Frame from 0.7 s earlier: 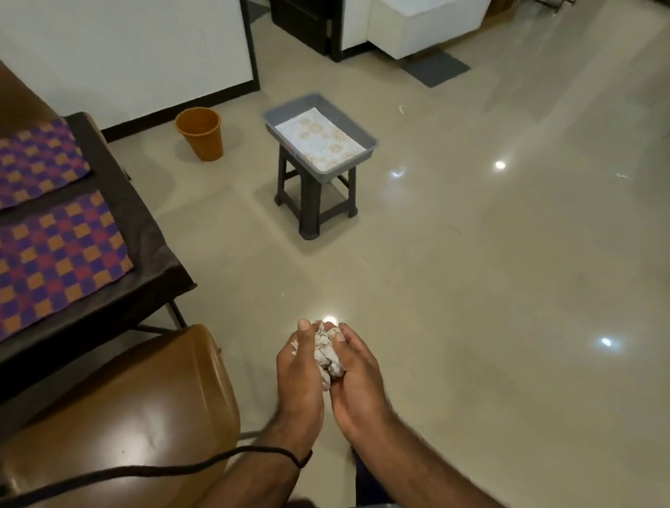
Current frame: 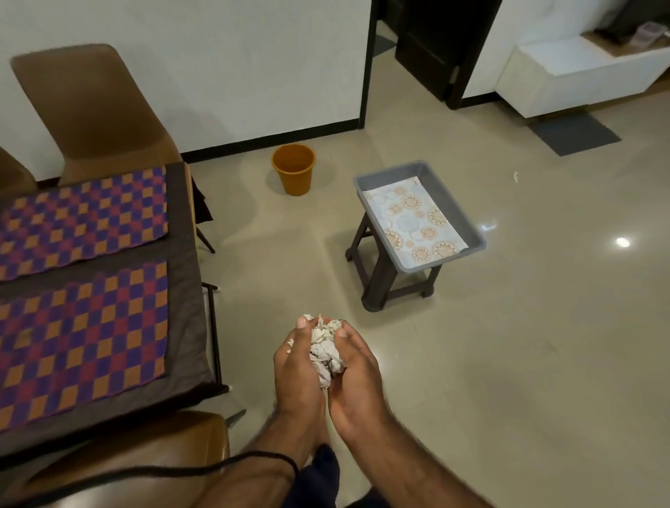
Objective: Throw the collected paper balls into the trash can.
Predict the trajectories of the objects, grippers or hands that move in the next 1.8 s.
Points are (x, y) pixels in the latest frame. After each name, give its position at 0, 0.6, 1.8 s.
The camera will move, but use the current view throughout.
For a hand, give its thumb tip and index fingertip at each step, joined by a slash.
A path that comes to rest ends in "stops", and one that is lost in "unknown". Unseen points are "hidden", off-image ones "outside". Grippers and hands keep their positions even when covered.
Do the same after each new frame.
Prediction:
bunch of crumpled white paper balls: (323, 350) (295, 176) (285, 98)
left hand: (303, 316)/(325, 319) (278, 155)/(296, 160) (276, 93)/(286, 98)
right hand: (333, 328)/(321, 318) (301, 160)/(297, 160) (281, 96)/(282, 96)

